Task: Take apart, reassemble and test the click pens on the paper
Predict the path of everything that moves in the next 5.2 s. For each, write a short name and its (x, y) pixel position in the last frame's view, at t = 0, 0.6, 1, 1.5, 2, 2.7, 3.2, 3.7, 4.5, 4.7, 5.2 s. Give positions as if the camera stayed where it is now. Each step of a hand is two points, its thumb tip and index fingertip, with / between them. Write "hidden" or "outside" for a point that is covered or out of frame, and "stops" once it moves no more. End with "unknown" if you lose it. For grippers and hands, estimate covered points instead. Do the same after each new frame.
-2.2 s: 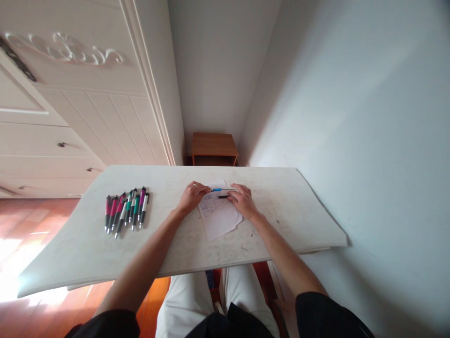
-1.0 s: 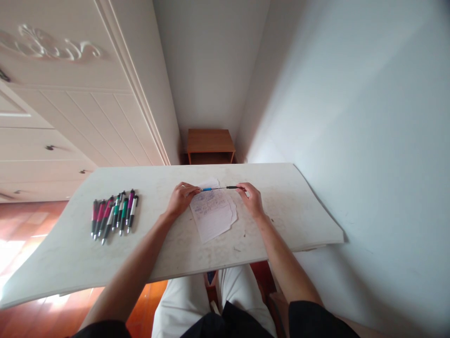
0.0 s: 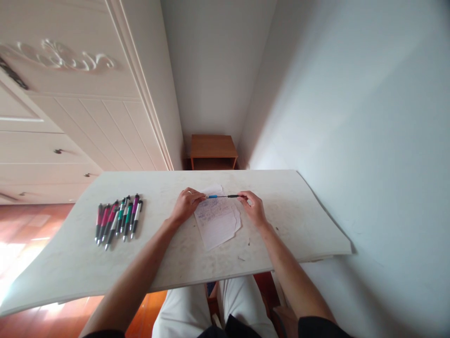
left hand: (205, 197)/(208, 197) (211, 202)/(213, 200) (213, 200)/(213, 198) (214, 202)/(211, 202) (215, 203)/(213, 199) (212, 200)/(212, 196) stops
right hand: (239, 197)/(236, 196) (233, 200)/(232, 199) (235, 199)/(233, 199) (233, 199)/(233, 202) (235, 198)/(234, 205) stops

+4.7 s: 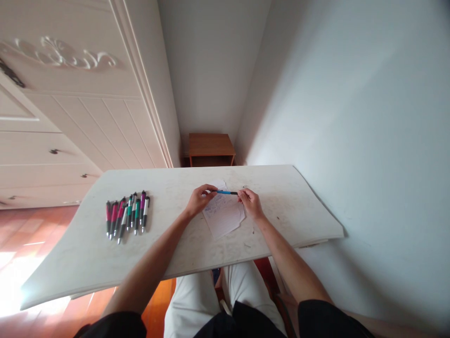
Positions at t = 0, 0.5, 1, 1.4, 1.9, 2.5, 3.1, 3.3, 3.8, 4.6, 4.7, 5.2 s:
right hand: (239, 192)/(238, 198) (239, 192)/(239, 198) (239, 192)/(239, 199) (239, 192)/(239, 200) (240, 192)/(239, 199) (239, 193)/(239, 200) (239, 193)/(239, 199) (239, 193)/(239, 200) (238, 194)/(238, 201) (250, 186)/(249, 182) (247, 192)/(242, 185) (246, 191)/(240, 185)

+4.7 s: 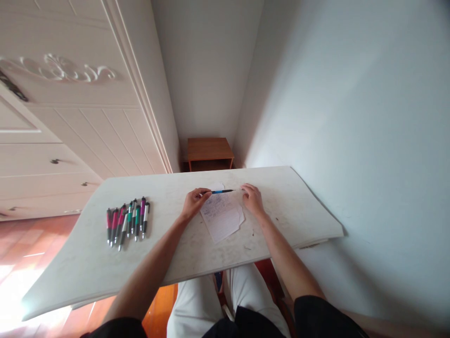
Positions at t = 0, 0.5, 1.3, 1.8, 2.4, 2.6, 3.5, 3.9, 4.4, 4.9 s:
right hand: (246, 194)/(240, 187) (245, 193)/(238, 188) (239, 192)/(240, 194) (238, 195)/(238, 194) (239, 195)/(236, 193) (238, 196)/(236, 194) stops

